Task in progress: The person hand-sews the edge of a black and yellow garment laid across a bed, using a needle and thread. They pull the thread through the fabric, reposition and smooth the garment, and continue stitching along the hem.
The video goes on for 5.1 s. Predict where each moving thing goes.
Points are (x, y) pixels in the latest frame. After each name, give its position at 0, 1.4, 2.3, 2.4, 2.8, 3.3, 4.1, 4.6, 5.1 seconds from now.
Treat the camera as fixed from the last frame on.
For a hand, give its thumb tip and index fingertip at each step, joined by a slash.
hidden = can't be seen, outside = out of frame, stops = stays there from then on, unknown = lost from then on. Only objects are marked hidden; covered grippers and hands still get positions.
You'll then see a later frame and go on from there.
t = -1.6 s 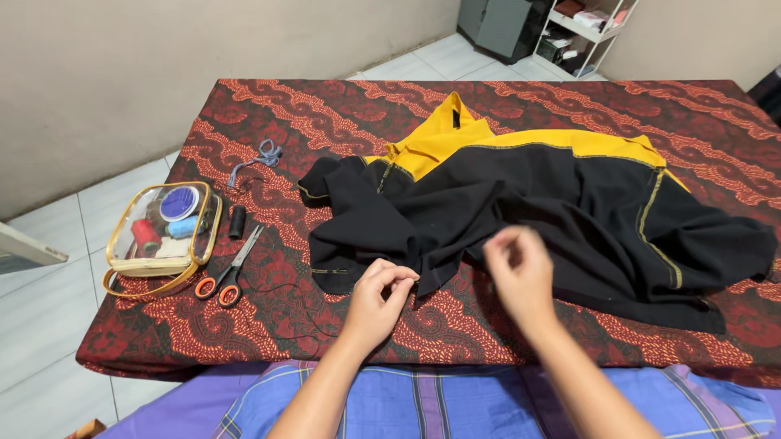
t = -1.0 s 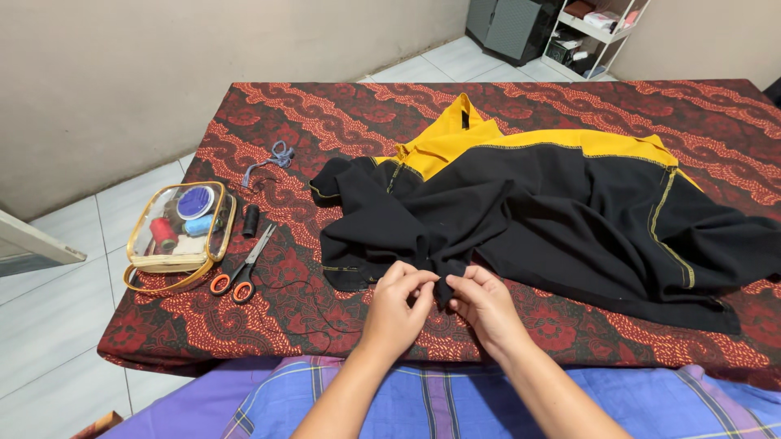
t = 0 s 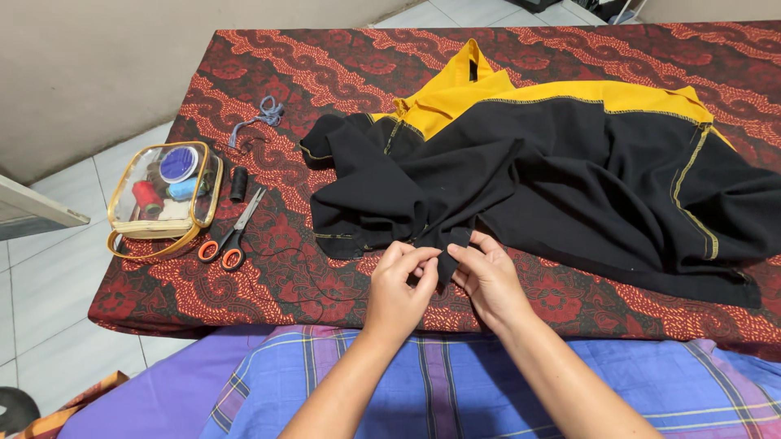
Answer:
right hand: (456, 246)/(457, 232) (458, 248)/(453, 258) (452, 256)/(443, 257) (454, 255)/(448, 258) (457, 256)/(451, 257) (457, 256)/(449, 259) (454, 254)/(446, 255) stops

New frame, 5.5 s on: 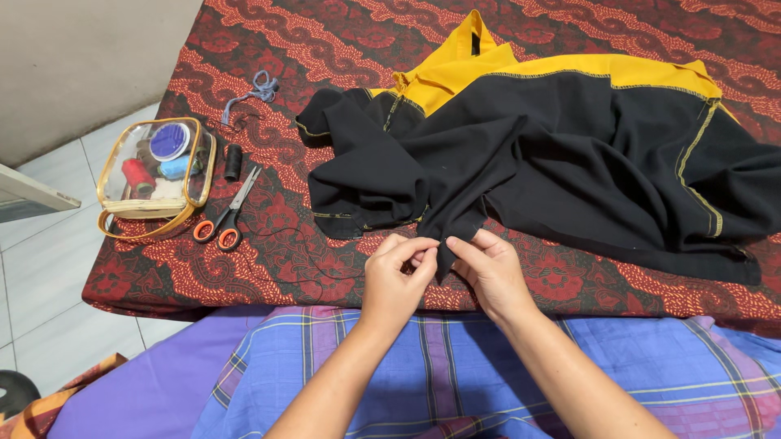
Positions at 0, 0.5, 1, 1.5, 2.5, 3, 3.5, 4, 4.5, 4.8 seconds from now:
right hand: (455, 241)/(447, 232) (451, 242)/(445, 234) (443, 243)/(440, 239) (432, 242)/(431, 243) (447, 235)/(445, 233) (449, 236)/(464, 251) (449, 236)/(463, 252) (449, 238)/(467, 251) (456, 235)/(463, 237) (455, 232)/(466, 235)

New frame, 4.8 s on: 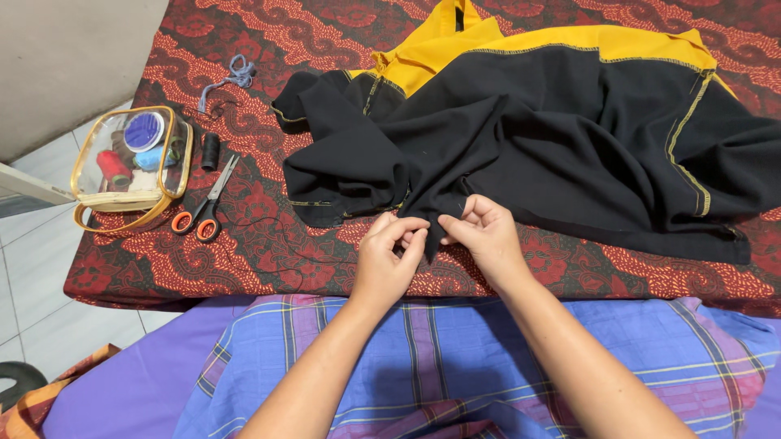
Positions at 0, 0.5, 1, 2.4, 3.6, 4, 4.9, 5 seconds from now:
black and yellow garment: (538, 128) (536, 131) (534, 144) (513, 124) (538, 145) (540, 143) (535, 158) (535, 158)
sewing needle with black thread: (430, 226) (434, 226) (430, 228) hidden hidden hidden (397, 203) (399, 204)
left hand: (424, 235)/(425, 225) (428, 235)/(429, 228) (423, 237)/(424, 229) (373, 198)/(377, 190) (350, 134)/(351, 140) (372, 178)/(376, 178) (386, 211)/(387, 206) (388, 211)/(389, 206)
right hand: (444, 217)/(455, 220) (450, 216)/(456, 216) (443, 218)/(435, 212) (593, 211)/(622, 165) (718, 180)/(732, 172) (470, 198)/(464, 192) (432, 215)/(423, 208) (431, 215)/(421, 210)

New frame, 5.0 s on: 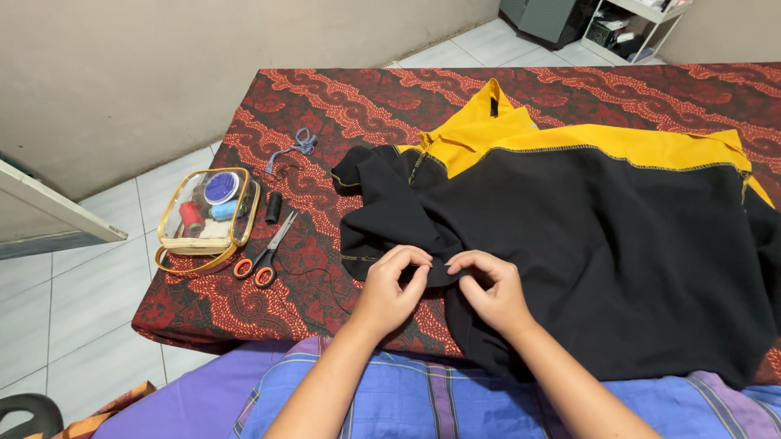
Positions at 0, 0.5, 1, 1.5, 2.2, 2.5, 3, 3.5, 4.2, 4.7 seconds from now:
right hand: (462, 275)/(453, 269) (450, 275)/(444, 267) (443, 289)/(447, 254) (476, 278)/(462, 253) (431, 307)/(422, 305) (453, 267)/(452, 266) (461, 263)/(462, 256) (450, 265)/(447, 269) stops

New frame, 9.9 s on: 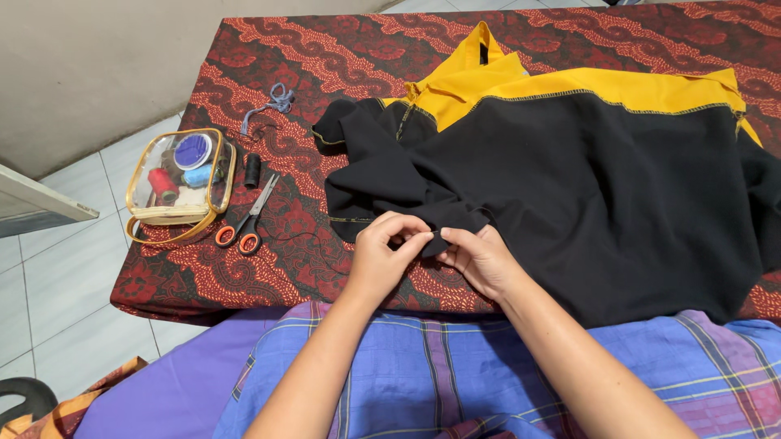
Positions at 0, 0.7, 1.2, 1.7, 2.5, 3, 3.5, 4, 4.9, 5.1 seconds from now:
sewing needle with black thread: (434, 232) (434, 233) (429, 228) (433, 213) (431, 215) (431, 219) (430, 220) (447, 211) (439, 223) (445, 219)
left hand: (426, 236)/(424, 230) (423, 235)/(428, 227) (423, 232)/(420, 224) (419, 226)/(414, 218) (424, 227)/(420, 219) (423, 229)/(420, 215) (421, 227)/(416, 212) (409, 216)/(422, 234) (420, 235)/(425, 229) (418, 232)/(419, 227)
right hand: (447, 229)/(440, 226) (444, 230)/(438, 226) (443, 231)/(438, 231) (444, 225)/(439, 212) (440, 218)/(436, 213) (444, 219)/(436, 219) (445, 217)/(437, 219) (461, 208)/(454, 209) (451, 220)/(445, 222) (457, 216)/(450, 220)

